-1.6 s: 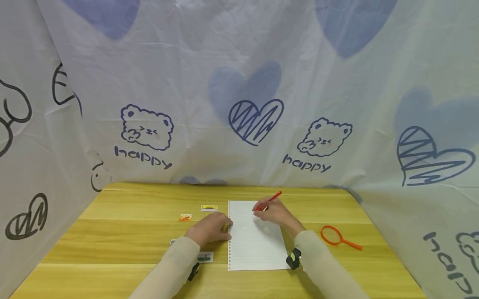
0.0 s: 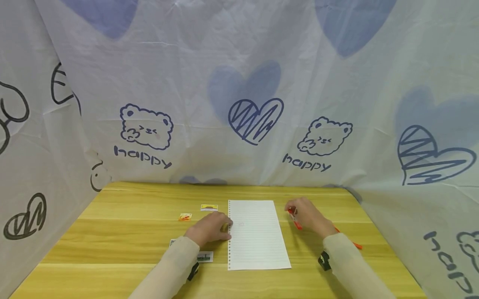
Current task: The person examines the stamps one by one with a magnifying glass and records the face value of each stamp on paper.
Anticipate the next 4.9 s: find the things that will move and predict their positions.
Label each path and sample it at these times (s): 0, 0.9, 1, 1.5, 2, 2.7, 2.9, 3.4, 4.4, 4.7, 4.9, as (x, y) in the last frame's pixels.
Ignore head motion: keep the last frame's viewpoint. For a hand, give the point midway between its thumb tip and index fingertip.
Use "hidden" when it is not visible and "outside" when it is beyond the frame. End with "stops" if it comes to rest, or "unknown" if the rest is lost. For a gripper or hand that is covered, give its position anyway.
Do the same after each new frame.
red pen: (294, 219) (301, 225) (301, 226) (300, 229) (301, 232) (300, 233) stops
right hand: (286, 208) (294, 212) stops

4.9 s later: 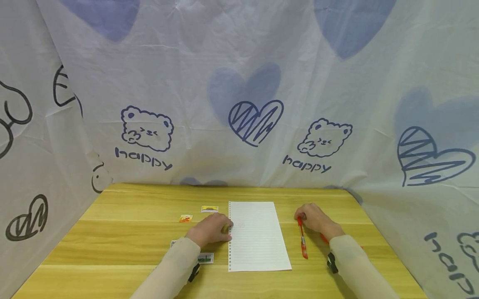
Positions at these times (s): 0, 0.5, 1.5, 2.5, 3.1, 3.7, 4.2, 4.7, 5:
orange-red magnifying glass: (324, 239) (324, 239) (324, 239) (324, 239) (340, 236) (340, 237) (340, 233) (333, 223) (326, 218)
left hand: (231, 229) (231, 229) (207, 219) (179, 237) (179, 240) stops
right hand: (293, 215) (293, 215) (310, 216) (335, 236) (340, 238) (341, 238) (342, 236) (336, 227) (328, 222)

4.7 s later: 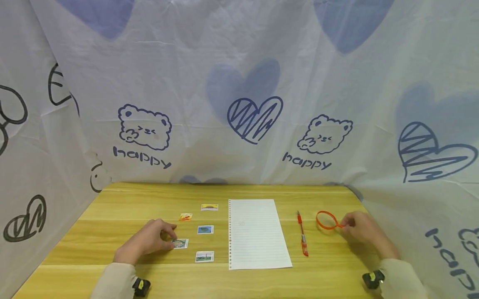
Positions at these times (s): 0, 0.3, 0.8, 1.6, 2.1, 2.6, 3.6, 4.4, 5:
orange-red magnifying glass: (335, 224) (328, 219) (312, 213) (286, 210) (272, 209) (260, 211) (238, 218) (220, 226) (208, 230)
right hand: (336, 224) (328, 219) (313, 213) (288, 209) (277, 209) (265, 211) (244, 217) (227, 223) (217, 227)

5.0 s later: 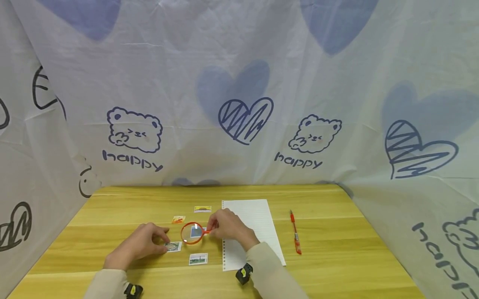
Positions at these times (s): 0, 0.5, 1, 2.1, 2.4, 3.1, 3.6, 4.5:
orange-red magnifying glass: (201, 233) (196, 234) (192, 237) (189, 241) (189, 242) (188, 244) (188, 243) (189, 239)
right hand: (210, 228) (205, 230) (202, 233) (199, 236) (199, 237) (198, 237) (197, 238) (199, 234)

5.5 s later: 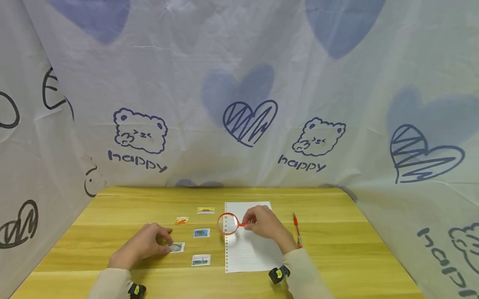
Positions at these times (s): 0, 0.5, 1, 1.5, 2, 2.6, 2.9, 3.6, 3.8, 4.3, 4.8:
orange-red magnifying glass: (237, 224) (260, 220) (279, 220) (300, 220) (314, 219) (322, 221) (323, 224) (326, 226) stops
right hand: (243, 222) (264, 219) (283, 219) (302, 221) (314, 220) (322, 223) (323, 225) (326, 227) stops

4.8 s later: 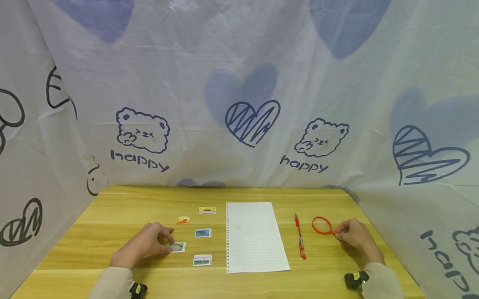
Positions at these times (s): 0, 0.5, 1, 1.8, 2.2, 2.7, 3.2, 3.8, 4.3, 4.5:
red pen: (300, 237) (300, 237) (300, 237) (300, 237) (300, 237) (301, 237) (301, 238) (298, 238) (290, 227) (287, 219)
orange-red magnifying glass: (330, 230) (331, 231) (332, 231) (340, 236) stops
left hand: (176, 243) (176, 243) (177, 242) (205, 229) (223, 232) (231, 235) stops
right hand: (330, 230) (331, 231) (331, 227) (312, 217) (300, 219) (295, 220) (294, 220) (293, 220) (293, 216) (290, 212)

